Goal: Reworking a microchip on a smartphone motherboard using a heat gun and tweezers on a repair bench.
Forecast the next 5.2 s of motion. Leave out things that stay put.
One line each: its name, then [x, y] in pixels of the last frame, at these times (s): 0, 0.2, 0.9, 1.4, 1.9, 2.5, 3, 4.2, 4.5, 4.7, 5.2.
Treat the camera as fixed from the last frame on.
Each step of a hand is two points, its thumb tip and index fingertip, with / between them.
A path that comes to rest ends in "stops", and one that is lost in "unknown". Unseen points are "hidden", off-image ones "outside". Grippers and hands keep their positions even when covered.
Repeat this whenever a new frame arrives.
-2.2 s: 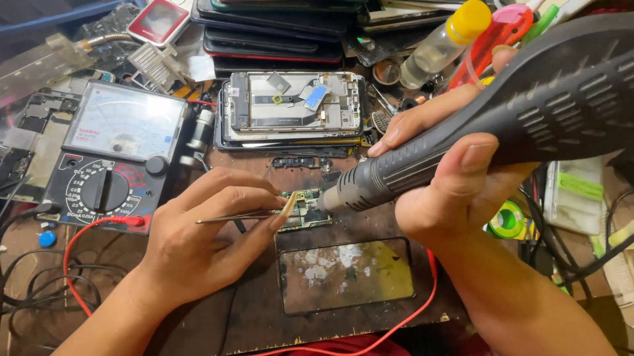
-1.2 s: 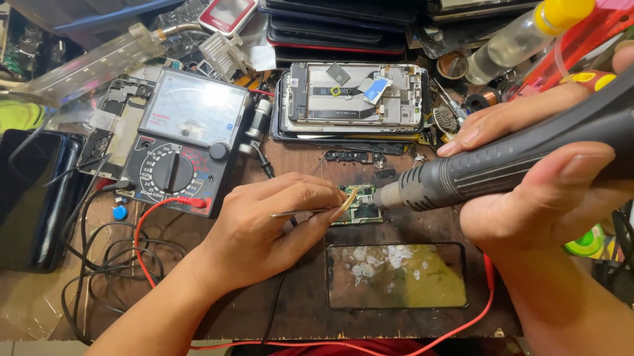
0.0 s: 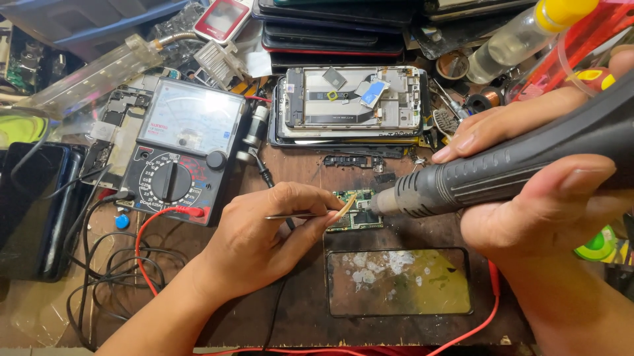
metal tweezers: [310, 216] [310, 216] [312, 214] [312, 214] [312, 214] [312, 214] [312, 214] [314, 214] [314, 214] [304, 214] [249, 186]
left hand: [328, 219]/[329, 206] [329, 220]/[331, 205] [330, 218]/[329, 204] [330, 219]/[328, 205] [330, 218]/[329, 204] [331, 219]/[329, 205] [331, 219]/[329, 205] [332, 219]/[331, 205] [331, 219]/[329, 206] [328, 217]/[327, 203] [277, 186]/[275, 176]
right hand: [590, 159]/[604, 61] [587, 160]/[599, 66] [592, 159]/[601, 55] [593, 160]/[587, 77] [589, 160]/[605, 62] [581, 158]/[553, 88] [590, 159]/[604, 66] [581, 161]/[584, 86] [579, 159]/[608, 71] [589, 160]/[610, 60] [572, 155]/[560, 81]

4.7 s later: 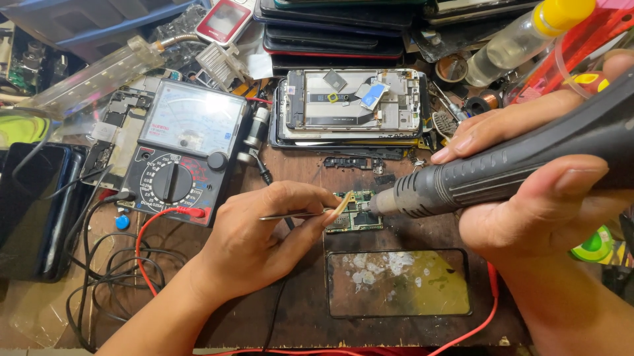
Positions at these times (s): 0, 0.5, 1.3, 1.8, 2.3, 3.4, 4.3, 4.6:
black heat gun: [511, 166] [509, 166] [510, 167] [517, 173] [513, 170] [526, 170] [517, 168] [518, 169]
metal tweezers: [305, 215] [252, 187] [288, 211] [298, 214] [299, 205] [299, 203] [307, 208] [308, 210]
left hand: [329, 217]/[328, 203] [280, 187]/[277, 176] [304, 215]/[291, 204] [315, 215]/[301, 211] [316, 208]/[299, 200] [315, 207]/[301, 198] [321, 210]/[311, 204] [325, 211]/[314, 206]
right hand: [587, 162]/[607, 64] [570, 157]/[558, 84] [582, 159]/[606, 76] [594, 171]/[613, 84] [579, 160]/[618, 82] [586, 162]/[545, 112] [585, 157]/[565, 105] [587, 161]/[585, 89]

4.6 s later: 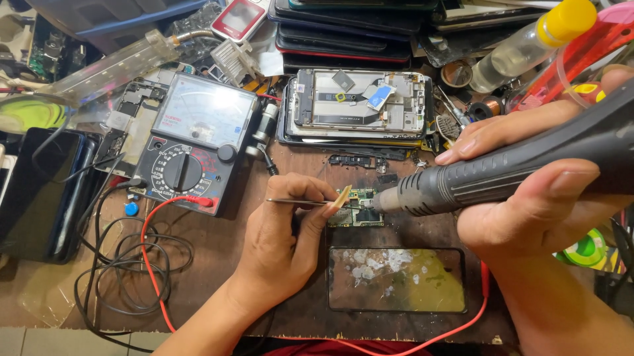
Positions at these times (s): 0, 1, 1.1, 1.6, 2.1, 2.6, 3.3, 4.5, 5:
metal tweezers: [312, 203] [314, 205] [314, 205] [314, 205] [315, 205] [316, 205] [305, 201] [301, 195] [306, 199]
left hand: [328, 204]/[318, 199] [331, 207]/[317, 200] [331, 207]/[317, 200] [330, 207]/[318, 200] [331, 209]/[318, 202] [331, 209]/[318, 201] [319, 204]/[311, 192] [317, 198]/[303, 190] [321, 203]/[312, 193]
right hand: [574, 159]/[578, 95] [579, 156]/[591, 79] [577, 155]/[594, 77] [581, 156]/[607, 80] [580, 158]/[606, 81] [577, 160]/[594, 80] [574, 161]/[593, 88] [583, 151]/[592, 66] [570, 158]/[590, 76]

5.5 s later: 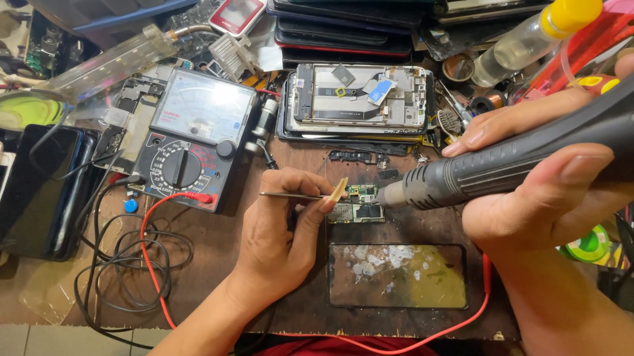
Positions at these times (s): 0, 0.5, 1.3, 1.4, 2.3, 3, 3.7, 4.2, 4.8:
black heat gun: [518, 158] [523, 160] [530, 160] [532, 159] [531, 157] [522, 154] stops
right hand: [594, 140]/[597, 62] [576, 142]/[542, 107] [562, 145]/[486, 157] [566, 147]/[470, 174] [587, 140]/[529, 119] [588, 139]/[579, 96] [580, 141]/[550, 94] [581, 144]/[595, 63] [587, 142]/[613, 58]

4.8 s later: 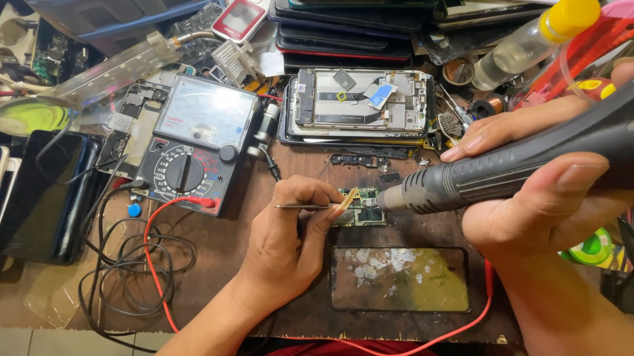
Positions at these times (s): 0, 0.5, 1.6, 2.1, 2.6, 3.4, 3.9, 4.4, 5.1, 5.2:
right hand: [585, 149]/[610, 66] [583, 146]/[582, 80] [582, 150]/[584, 77] [588, 147]/[590, 67] [581, 153]/[600, 74] [578, 149]/[588, 68] [582, 153]/[595, 72] [583, 155]/[592, 70] [582, 152]/[603, 67] [583, 155]/[586, 79]

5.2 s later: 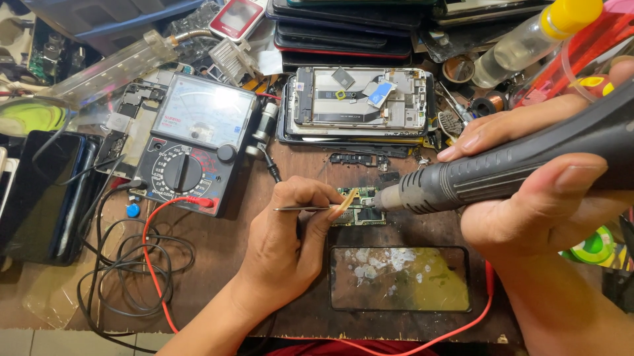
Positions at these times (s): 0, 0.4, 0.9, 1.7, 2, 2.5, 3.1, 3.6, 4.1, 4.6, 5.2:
right hand: [586, 154]/[589, 77] [582, 156]/[583, 81] [582, 155]/[588, 74] [584, 155]/[547, 91] [580, 152]/[614, 65] [580, 152]/[616, 74] [584, 149]/[528, 122] [576, 151]/[606, 79] [587, 144]/[603, 63] [579, 145]/[589, 71] [585, 146]/[607, 61]

